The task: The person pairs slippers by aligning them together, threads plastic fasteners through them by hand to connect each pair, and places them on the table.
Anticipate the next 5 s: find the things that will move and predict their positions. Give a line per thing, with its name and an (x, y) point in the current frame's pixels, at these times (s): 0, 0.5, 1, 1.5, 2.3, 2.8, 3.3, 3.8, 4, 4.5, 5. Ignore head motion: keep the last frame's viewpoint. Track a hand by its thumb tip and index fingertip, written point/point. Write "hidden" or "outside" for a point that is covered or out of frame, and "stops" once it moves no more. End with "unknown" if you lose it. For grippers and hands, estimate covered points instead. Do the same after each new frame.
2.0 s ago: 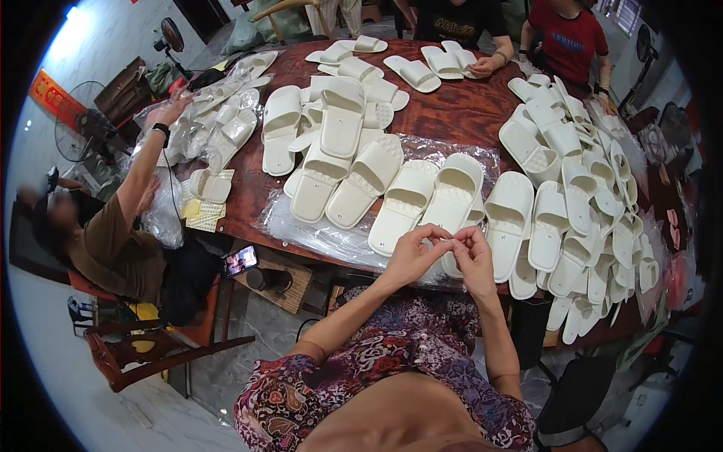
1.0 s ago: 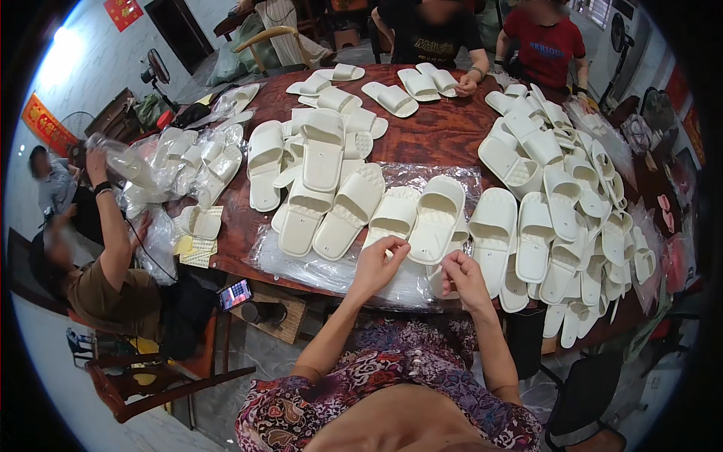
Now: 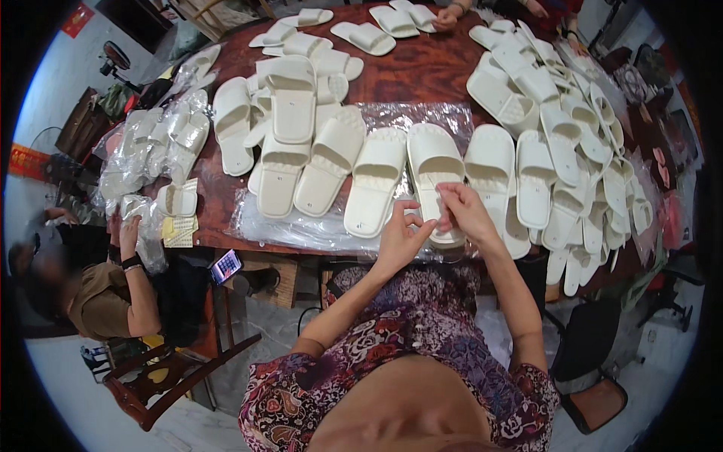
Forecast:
white slipper with textured insole: (436, 179) (436, 184) (437, 184) (441, 184) (438, 189) (436, 188) (437, 189) (437, 190) (439, 189) (447, 196) (450, 198)
thin clear plastic fastener: (430, 206) (414, 183) (411, 157) (411, 151) (409, 147) (399, 168) (402, 174) (400, 180) (401, 180) (395, 136) (397, 137)
left hand: (430, 223)/(416, 207) (408, 183)/(403, 172) (407, 153)/(404, 154) (408, 150)/(407, 152) (402, 146)/(401, 144) (393, 132)/(396, 133) (372, 153)/(375, 146) (348, 167)/(359, 161) (331, 166)/(341, 161) (381, 184)/(390, 184) (391, 168)/(397, 166)
right hand: (442, 190)/(437, 191) (440, 188)/(437, 191) (435, 181)/(428, 180) (432, 184)/(425, 181) (411, 155)/(412, 150) (403, 177)/(405, 171) (404, 176)/(407, 171) (404, 183)/(408, 178) (405, 183)/(409, 178) (398, 137)/(402, 134) (400, 140)/(405, 142)

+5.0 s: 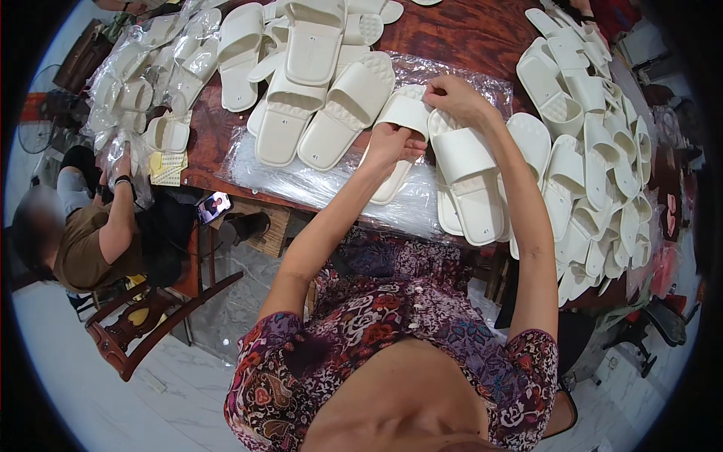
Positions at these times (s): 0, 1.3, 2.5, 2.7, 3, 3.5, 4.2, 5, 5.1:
white slipper with textured insole: (396, 140) (400, 146) (405, 148) (406, 148) (403, 151) stops
left hand: (411, 128)/(418, 126) (407, 128)/(416, 121) (421, 101)/(416, 89) (431, 101)/(428, 95) (429, 98)/(426, 96) (429, 96)/(427, 94) (431, 99)/(428, 95) stops
right hand: (428, 100)/(431, 103) (427, 107)/(429, 108) (434, 90)/(436, 94) (436, 91)/(436, 94) (442, 89)/(439, 90) (448, 99)/(451, 99) (443, 101)/(451, 101) stops

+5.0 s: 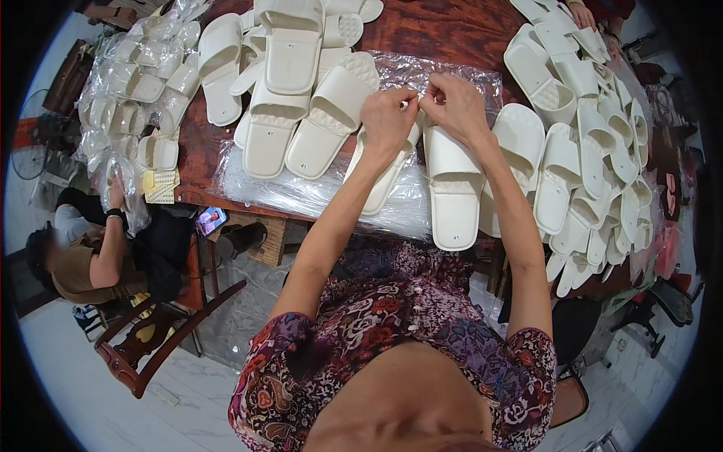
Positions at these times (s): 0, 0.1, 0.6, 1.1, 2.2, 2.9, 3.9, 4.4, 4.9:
white slipper with textured insole: (387, 154) (388, 154) (386, 154) (386, 154) (387, 157) (388, 174) (387, 170) (389, 173) (387, 166)
white slipper with textured insole: (454, 175) (454, 175) (455, 176) (455, 177) (451, 167) (453, 164) stops
left hand: (415, 100)/(413, 92) (415, 100)/(413, 92) (416, 102)/(415, 94) (418, 101)/(418, 93) (368, 137)/(371, 122) (395, 173)/(399, 158) (433, 186)/(438, 181) (396, 169)/(400, 154) (372, 148)/(376, 120)
right hand: (425, 99)/(434, 97) (426, 99)/(434, 96) (426, 97)/(433, 94) (428, 95)/(433, 93) (467, 163)/(473, 139) (444, 184)/(458, 177) (444, 188)/(450, 188) (442, 188)/(453, 171) (426, 171)/(440, 153)

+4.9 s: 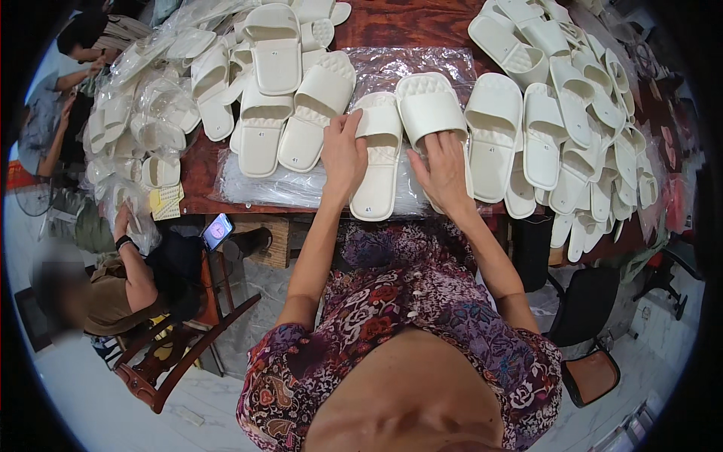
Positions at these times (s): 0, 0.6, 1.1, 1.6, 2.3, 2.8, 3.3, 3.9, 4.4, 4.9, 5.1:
white slipper with textured insole: (375, 155) (386, 144) (395, 146) (487, 127) (592, 99) (604, 101) (598, 95) (608, 91) stops
white slipper with textured insole: (435, 138) (440, 135) (447, 126) (543, 125) (624, 113) (632, 116) (621, 105) (633, 102) stops
left hand: (358, 139)/(358, 112) (368, 142)/(359, 108) (373, 143)/(366, 105) (406, 143)/(402, 121) (411, 162)/(412, 144) (410, 165)/(412, 148) (410, 163)/(411, 147) (409, 164)/(410, 148) (415, 165)/(415, 149) (387, 144)/(387, 126) (324, 113)/(317, 93)
right hand: (412, 152)/(423, 132) (405, 146)/(423, 133) (419, 133)/(430, 134) (510, 117)/(514, 122) (607, 92)/(609, 98) (614, 92)/(618, 99) (606, 94)/(619, 105) (577, 118)/(583, 108) (449, 149)/(447, 137) (435, 157)/(434, 144) (435, 158)/(433, 146)

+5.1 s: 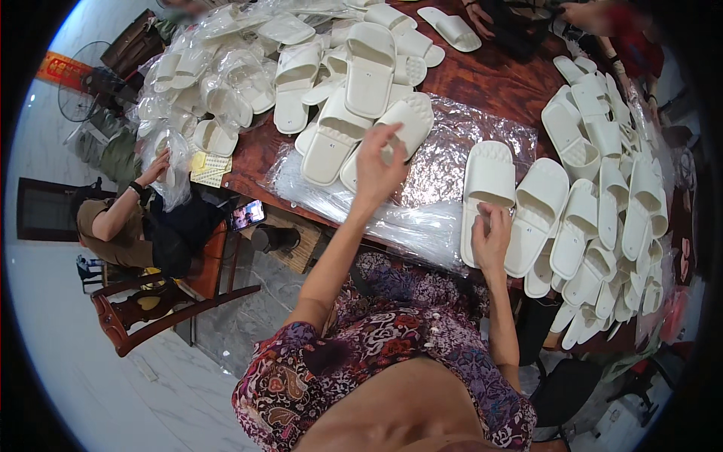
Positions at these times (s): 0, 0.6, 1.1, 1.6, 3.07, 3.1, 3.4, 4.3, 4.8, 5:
white slipper with notched strap: (295, 87) (295, 87) (299, 82) (300, 84) (321, 122) (330, 129) (384, 175) (411, 208) stops
white slipper with notched strap: (369, 69) (369, 69) (369, 69) (369, 69) (433, 133) (438, 139) (473, 198) (475, 229) stops
left hand: (402, 147)/(402, 127) (316, 92)/(306, 81) (319, 80)/(309, 72) (330, 76)/(319, 72) (340, 118)/(336, 110) (346, 126)/(342, 118) (401, 187)/(400, 177) (436, 230)/(428, 232) (419, 235)/(420, 229) (400, 222)/(404, 198)
right hand: (481, 219)/(482, 208) (482, 221)/(484, 212) (472, 199)/(472, 190) (411, 118)/(416, 107) (454, 165)/(461, 162) (460, 178)/(467, 175) (487, 242)/(494, 240) (486, 274)/(496, 270) (494, 269)/(505, 262) (489, 261)/(496, 253)

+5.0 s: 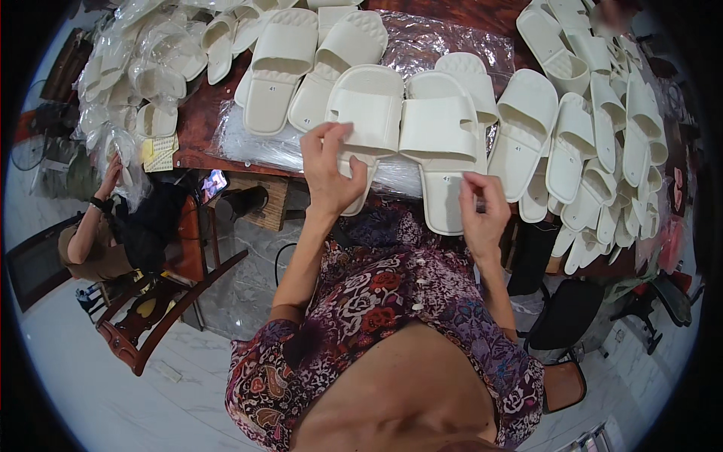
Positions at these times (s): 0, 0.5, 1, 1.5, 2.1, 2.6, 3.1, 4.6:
white slipper with notched strap: (361, 136) (362, 140) (376, 136) (383, 142) (399, 147) (414, 142) (456, 117) (518, 37)
white slipper with notched strap: (442, 150) (438, 148) (448, 145) (452, 138) (463, 136) (474, 132) (518, 113) (591, 85)
left hand: (350, 155)/(349, 128) (341, 143)/(331, 110) (360, 140)/(343, 110) (365, 139)/(350, 110) (381, 155)/(368, 122) (400, 153)/(391, 120) (407, 152)/(396, 123) (418, 170)/(418, 142)
right hand: (461, 184)/(468, 174) (410, 183)/(430, 148) (401, 171)/(424, 143) (403, 152)/(425, 131) (434, 153)/(446, 147) (454, 149)/(463, 156) (502, 128)/(507, 132) (564, 63)/(574, 65)

